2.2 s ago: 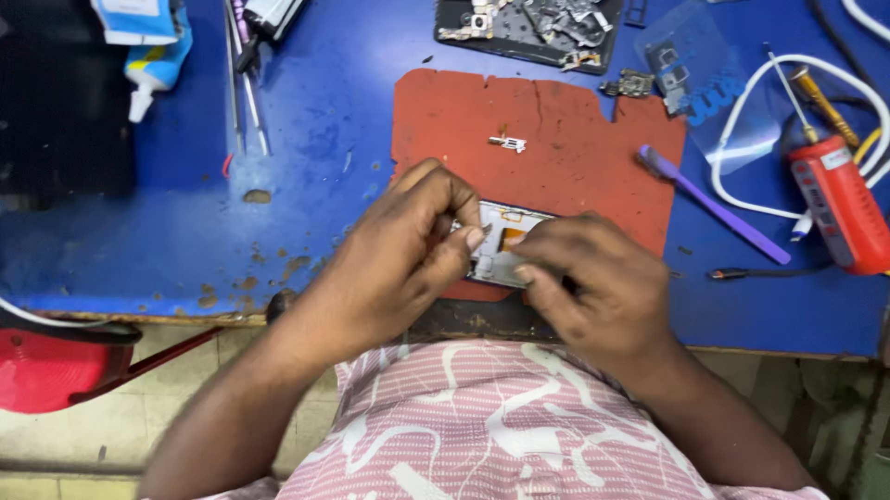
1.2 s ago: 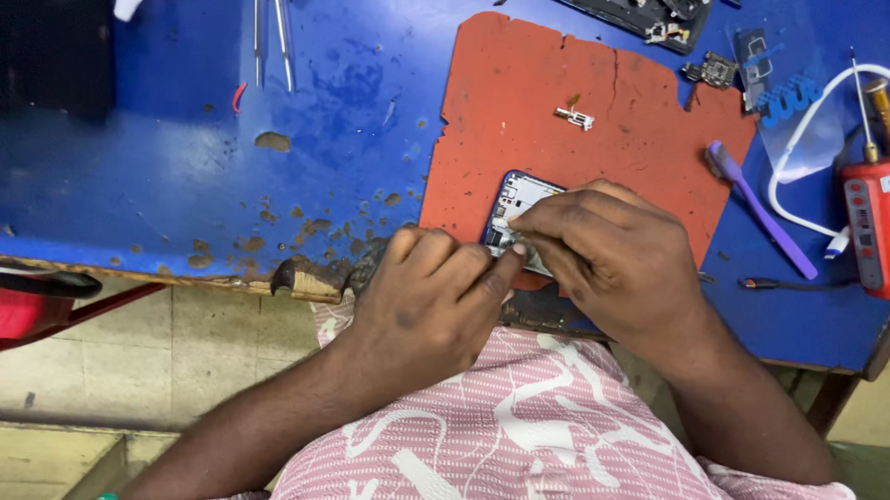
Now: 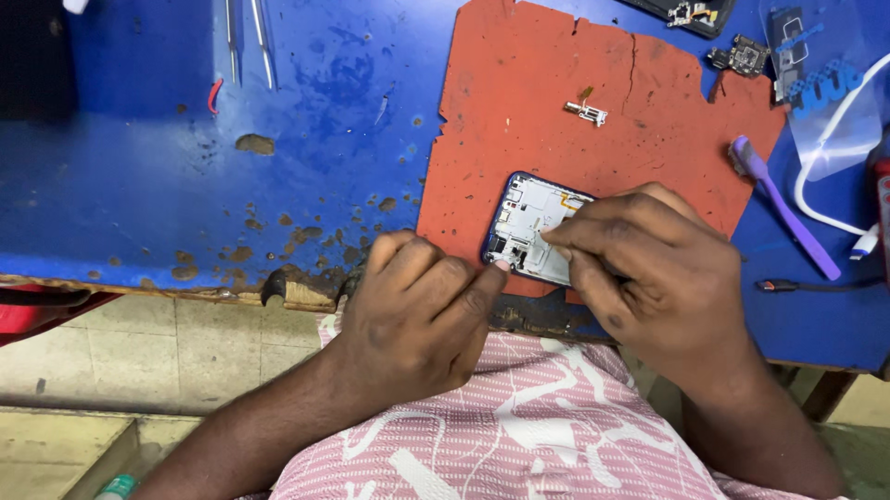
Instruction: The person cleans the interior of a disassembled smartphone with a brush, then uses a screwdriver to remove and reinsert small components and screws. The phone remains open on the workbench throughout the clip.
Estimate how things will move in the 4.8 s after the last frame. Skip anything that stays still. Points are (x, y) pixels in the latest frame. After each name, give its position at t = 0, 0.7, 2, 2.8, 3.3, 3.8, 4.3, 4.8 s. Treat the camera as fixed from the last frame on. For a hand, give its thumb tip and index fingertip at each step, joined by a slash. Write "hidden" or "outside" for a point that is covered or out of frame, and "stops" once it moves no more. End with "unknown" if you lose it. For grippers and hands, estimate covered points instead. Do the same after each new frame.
left hand: (476, 303)/(496, 272) (504, 279)/(551, 172) (507, 289)/(552, 174) (550, 157)/(618, 60) (736, 103)/(775, 44) (714, 142)/(722, 92) (706, 77)/(718, 16) (697, 19)/outside
right hand: (576, 247)/(562, 231) outside outside outside outside outside outside outside

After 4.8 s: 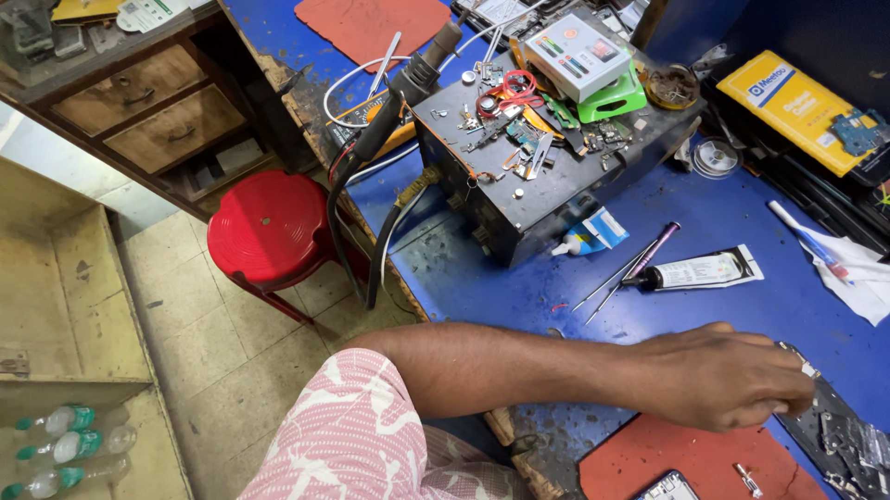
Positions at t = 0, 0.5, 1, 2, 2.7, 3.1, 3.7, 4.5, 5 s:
gold precision screwdriver: hidden outside outside outside outside outside outside outside (648, 495)
left hand: (773, 416)/(793, 410) (743, 371)/(773, 377) (778, 390)/(807, 403) (780, 464)/(791, 451) (777, 460)/(784, 450) (774, 460)/(782, 449) (710, 357)/(750, 362) (591, 471)/(621, 458) (594, 485)/(630, 464)
right hand: (795, 384)/(838, 389) outside outside outside outside outside outside outside outside

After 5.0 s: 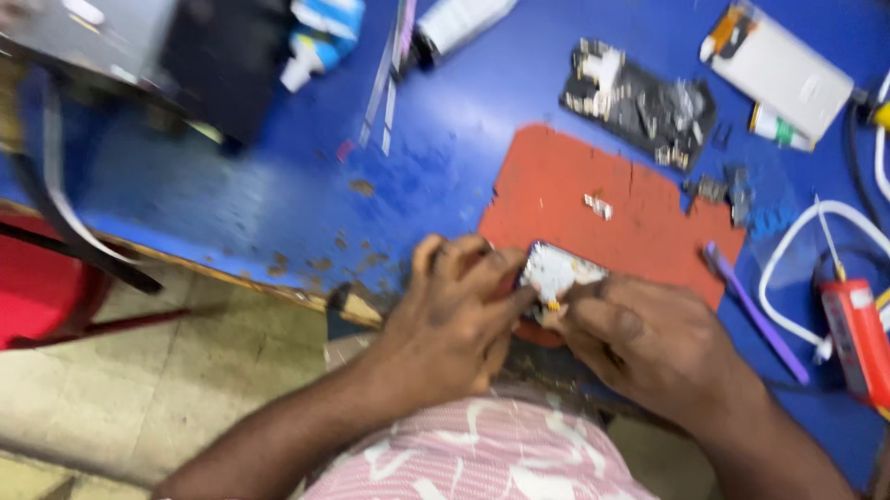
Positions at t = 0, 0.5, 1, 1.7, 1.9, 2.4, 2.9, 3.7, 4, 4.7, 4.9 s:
gold precision screwdriver: (556, 306) (554, 315) (661, 296) (679, 287) (671, 288) (670, 281) (857, 192) (856, 173) (848, 174) (856, 195) (808, 208)
left hand: (505, 330)/(528, 289) (519, 343)/(543, 306) (559, 335)/(577, 308) (579, 327)/(594, 303) (584, 329)/(603, 305) (581, 323)/(593, 301) (555, 330)/(580, 297) (665, 67)/(673, 73) (660, 104)/(654, 101) (667, 162)/(685, 128) (686, 218)/(705, 177)
right hand: (568, 327)/(580, 308) (566, 340)/(567, 315) (620, 291)/(630, 262) (637, 268)/(657, 247) (636, 272)/(654, 254) (633, 275)/(631, 261) (817, 203)/outside (815, 171)/outside (815, 174)/(886, 161) (812, 186)/outside (790, 214)/(887, 200)

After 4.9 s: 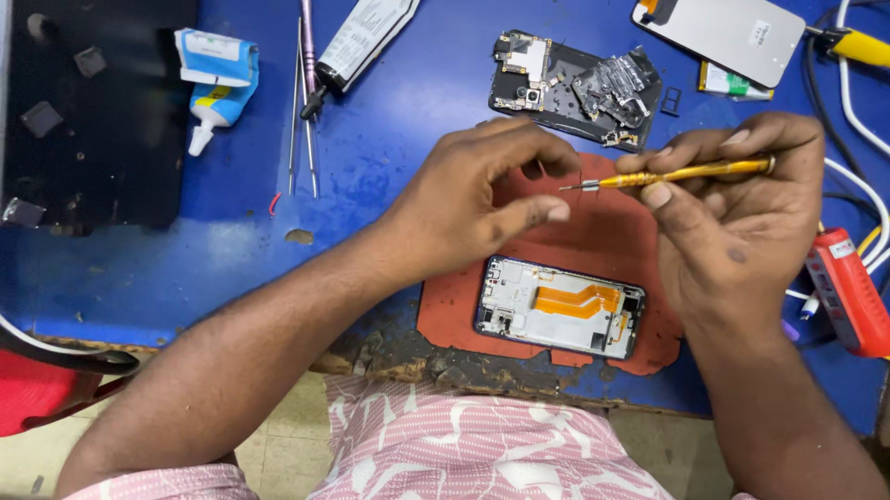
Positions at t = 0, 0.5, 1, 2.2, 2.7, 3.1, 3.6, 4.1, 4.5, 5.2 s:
gold precision screwdriver: (670, 175) (666, 181) (669, 189) (676, 194) (674, 202) (672, 203) (674, 209) (670, 208) (675, 210) (509, 324)
left hand: (562, 208)/(567, 167) (559, 206)/(548, 191) (557, 205)/(548, 194) (550, 201)/(554, 194) (549, 203)/(555, 195) (549, 204)/(553, 197) (550, 204)/(554, 196) (551, 203)/(555, 195) (544, 199)/(551, 191) (508, 172)/(495, 163)
right hand: (656, 184)/(735, 154) (650, 191)/(729, 158) (647, 193)/(725, 174) (654, 203)/(736, 178) (652, 213)/(726, 189) (655, 211)/(731, 190) (654, 214)/(734, 197) (647, 214)/(726, 199) (654, 216)/(740, 201) (523, 334)/(544, 325)

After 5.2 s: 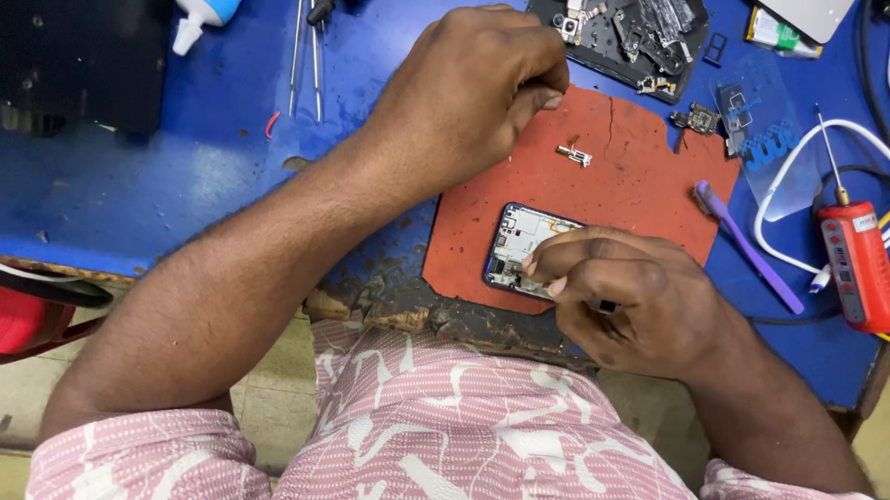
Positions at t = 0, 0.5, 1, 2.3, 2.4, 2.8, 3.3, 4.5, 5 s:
gold precision screwdriver: (537, 275) (526, 271) (527, 272) (760, 166) (753, 176) (746, 189) (744, 185) (792, 186) (780, 176)
left hand: (553, 99)/(541, 85) (550, 95)/(544, 84) (550, 88)/(541, 77) (609, 163)/(576, 129) (608, 173)/(578, 138) (605, 189)/(583, 153) (604, 188)/(579, 155) (539, 129)/(533, 110) (535, 127)/(541, 125)
right hand: (549, 286)/(580, 278) (528, 297)/(550, 271) (531, 311)/(532, 287) (711, 175)/(839, 146) (704, 183)/(832, 154) (695, 192)/(813, 171) (693, 188)/(811, 167) (733, 185)/(827, 169) (728, 174)/(776, 152)

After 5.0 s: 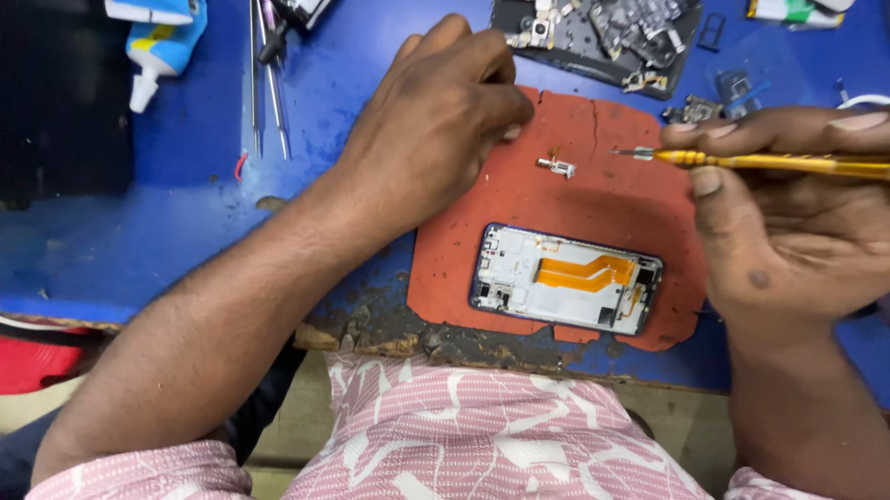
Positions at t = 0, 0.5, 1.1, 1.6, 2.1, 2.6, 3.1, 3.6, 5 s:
gold precision screwdriver: (765, 162) (719, 126) (705, 145) (627, 224) (568, 269) (723, 162) (729, 168) (737, 170) hidden
left hand: (507, 129)/(512, 126) (367, 38)/(362, 79) (444, 294)/(457, 270) (519, 246)/(519, 221) (468, 142)/(465, 136) (411, 79)/(419, 69) (468, 176)/(498, 114) (455, 189)/(497, 142) (480, 235)/(484, 226)
right hand: (711, 163)/(758, 138) (733, 155)/(732, 133) (687, 159)/(697, 146) (606, 217)/(673, 190) (557, 284)/(583, 231) (693, 180)/(722, 156) (702, 172)/(746, 150) (695, 196)/(774, 142) (511, 326)/(503, 314)

